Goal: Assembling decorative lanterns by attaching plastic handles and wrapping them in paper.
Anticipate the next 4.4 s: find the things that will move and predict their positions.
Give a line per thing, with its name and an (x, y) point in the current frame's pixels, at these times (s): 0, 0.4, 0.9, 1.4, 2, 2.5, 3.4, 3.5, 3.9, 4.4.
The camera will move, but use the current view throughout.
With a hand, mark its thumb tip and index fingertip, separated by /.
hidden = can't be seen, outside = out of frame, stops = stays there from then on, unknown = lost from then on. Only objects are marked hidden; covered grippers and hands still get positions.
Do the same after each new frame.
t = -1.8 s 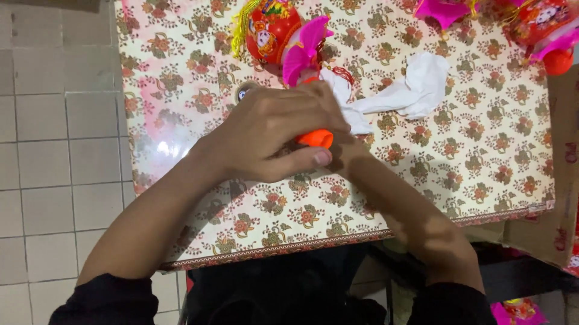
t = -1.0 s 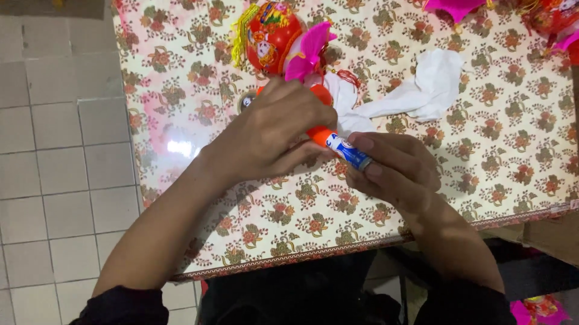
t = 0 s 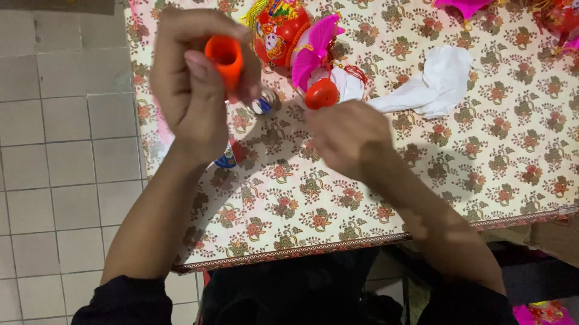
orange plastic handle tube: (226, 63) (297, 157) (310, 131) (323, 123) (303, 99) (284, 77) (321, 94) (324, 101) (323, 109) (329, 111)
orange handle cap: hidden hidden (332, 147) (332, 147) (332, 147) (340, 126) (381, 87) (376, 91) (364, 108) (361, 112)
blue and white battery: (262, 104) (306, 107) (372, 113) (344, 143) (318, 114) (293, 85) (346, 92) (350, 101) hidden hidden
left hand: (208, 60)/(247, 41) (287, 155)/(319, 159) (300, 125)/(319, 130) (324, 134)/(335, 120) (268, 84)/(285, 98) (279, 82)/(307, 85) (332, 106)/(348, 74) (334, 112)/(351, 78) (335, 125)/(342, 95) (331, 127)/(341, 98)
right hand: (327, 132)/(327, 139) (283, 127)/(287, 135) (399, 120)/(395, 118) (353, 146)/(355, 131) (346, 120)/(332, 112) (343, 133)/(332, 120) (384, 90)/(387, 68) (366, 99)/(375, 71) (354, 118)/(363, 98) (351, 122)/(354, 107)

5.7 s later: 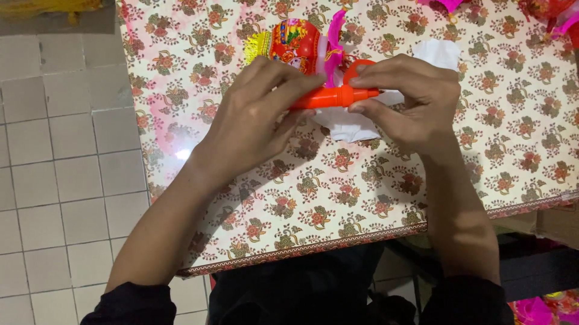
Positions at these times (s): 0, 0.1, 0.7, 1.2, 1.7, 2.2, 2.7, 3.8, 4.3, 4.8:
orange plastic handle tube: (312, 98) (312, 94) (311, 86) (318, 88) (315, 89) (312, 90) (310, 92) (312, 87) (315, 94) (318, 93)
orange handle cap: (359, 95) (361, 93) (365, 89) (368, 84) (367, 86) (363, 87) (357, 94) (364, 88) (364, 86) (363, 91)
left hand: (309, 107)/(322, 80) (314, 104)/(313, 75) (308, 89)/(304, 77) (306, 91)/(310, 82) (316, 100)/(313, 68) (304, 91)/(306, 81) (297, 78)/(303, 79) (314, 93)/(308, 77) (322, 107)/(313, 78) (316, 98)/(313, 83)
right hand: (351, 106)/(357, 82) (352, 105)/(361, 79) (356, 96)/(364, 75) (360, 93)/(368, 70) (359, 97)/(368, 71) (354, 94)/(364, 75) (348, 103)/(361, 83) (355, 98)/(367, 76) (358, 90)/(365, 74) (361, 92)/(364, 78)

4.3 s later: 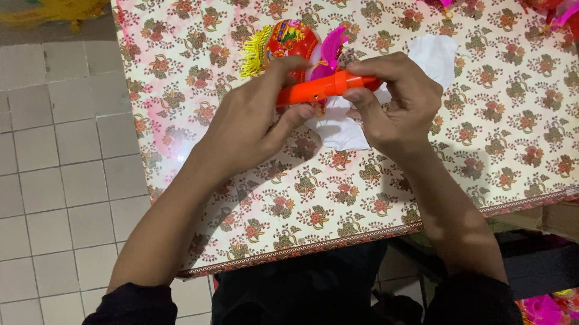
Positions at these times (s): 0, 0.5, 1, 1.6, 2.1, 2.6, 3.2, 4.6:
orange plastic handle tube: (305, 92) (309, 91) (296, 70) (267, 71) (247, 35) (245, 40) (241, 66) (250, 53)
orange handle cap: (353, 82) (352, 88) (335, 54) (276, 31) outside outside (244, 8) (274, 27)
red lantern with pink top and yellow tassel: (296, 48) (296, 48) (298, 57) (326, 85) (348, 70) (346, 71) (347, 76) (371, 42)
left hand: (312, 105)/(303, 76) (307, 96)/(304, 81) (286, 88)/(302, 62) (259, 84)/(285, 56) (243, 52)/(269, 39) (238, 57)/(264, 50) (240, 66)/(270, 63) (256, 55)/(253, 34)
right hand: (348, 87)/(355, 71) (351, 88)/(355, 75) (411, 42)/(397, 22) (309, 129)/(324, 43) (376, 71)/(366, 38) (376, 73)/(367, 36) (376, 78)/(370, 41) (337, 64)/(392, 6)

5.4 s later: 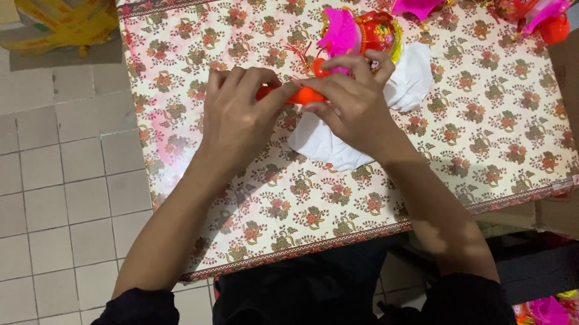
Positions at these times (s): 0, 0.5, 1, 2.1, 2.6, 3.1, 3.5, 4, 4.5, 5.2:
orange plastic handle tube: (274, 93) (293, 103) (285, 98) (278, 112) (288, 114) (287, 104) (281, 99) (273, 90) (287, 106) (220, 59)
orange handle cap: (309, 95) (317, 100) (314, 98) (305, 107) (306, 110) (309, 103) (322, 90) (304, 116) (298, 125) (298, 125)
blue and white battery: hidden hidden hidden hidden hidden hidden (295, 90) (286, 86) (307, 105) (253, 117)
left hand: (290, 90)/(294, 80) (291, 102)/(292, 93) (293, 101)/(284, 92) (294, 111)/(285, 101) (283, 102)/(284, 106) (291, 113)/(288, 103) (275, 96)/(290, 97) (280, 95)/(285, 75) (292, 116)/(301, 97) (219, 64)/(231, 33)
right hand: (306, 105)/(303, 81) (307, 106)/(313, 86) (304, 108)/(310, 85) (297, 112)/(301, 96) (294, 115)/(297, 102) (300, 108)/(302, 92) (314, 97)/(317, 81) (299, 125)/(298, 109) (305, 111)/(313, 97) (268, 122)/(269, 122)

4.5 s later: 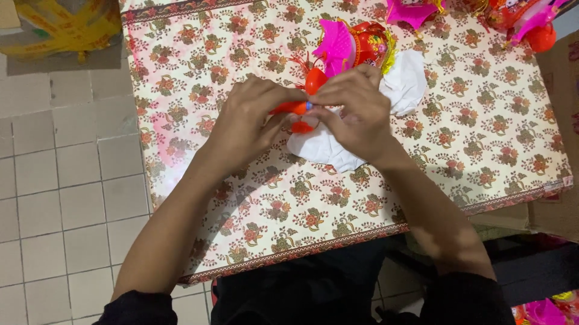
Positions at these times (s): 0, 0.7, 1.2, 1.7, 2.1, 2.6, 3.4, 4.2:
orange plastic handle tube: (289, 107) (227, 60) (228, 85) (183, 43) (152, 62) (210, 59) (266, 93) (287, 112)
orange handle cap: (301, 127) (301, 127) (301, 127) (301, 127) (301, 127) (301, 127) (314, 90) (306, 113)
blue and white battery: hidden hidden hidden (274, 104) (247, 123) (232, 126) hidden hidden
blue and white battery: (308, 107) (255, 118) (249, 118) (243, 119) (243, 119) (243, 119) hidden hidden
left hand: (294, 117)/(303, 98) (227, 64)/(238, 35) (258, 116)/(285, 89) (178, 45)/(185, 11) (121, 46)/(149, 27) (185, 61)/(213, 32) (278, 107)/(286, 87) (289, 125)/(295, 103)
right hand: (307, 112)/(314, 98) (270, 123)/(271, 124) (290, 108)/(279, 104) (292, 108)/(296, 93) (264, 124)/(261, 108) (306, 103)/(295, 95) (309, 102)/(312, 78) (298, 122)/(303, 105)

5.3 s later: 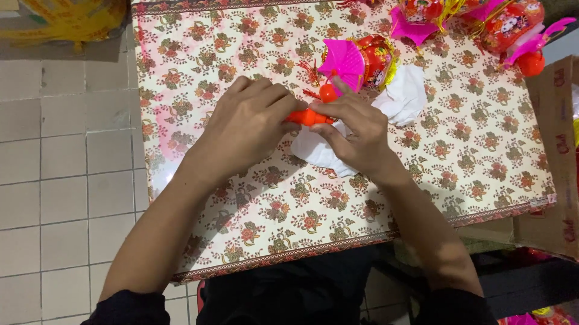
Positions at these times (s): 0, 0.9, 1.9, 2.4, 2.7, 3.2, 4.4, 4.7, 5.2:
orange plastic handle tube: (295, 116) (290, 88) (290, 93) (294, 94) (291, 95) (293, 81) (283, 65) (269, 67) (270, 58)
orange handle cap: (317, 117) (345, 98) (343, 100) (342, 100) (337, 100) (324, 72) (302, 37) (281, 39) (283, 30)
red lantern with pink top and yellow tassel: (368, 61) (368, 61) (368, 61) (368, 61) (368, 61) (364, 68) (328, 94) stops
left hand: (299, 124)/(296, 113) (285, 95)/(293, 65) (284, 82)/(290, 66) (290, 88)/(294, 73) (297, 102)/(292, 89) (273, 80)/(282, 76) (277, 77)/(291, 57) (266, 67)/(287, 60) (265, 63)/(279, 39)
right hand: (306, 124)/(308, 107) (347, 104)/(348, 88) (336, 108)/(343, 91) (332, 108)/(342, 90) (330, 108)/(338, 89) (381, 71)/(367, 52) (345, 90)/(339, 72) (346, 92)/(343, 74) (345, 92)/(324, 73)

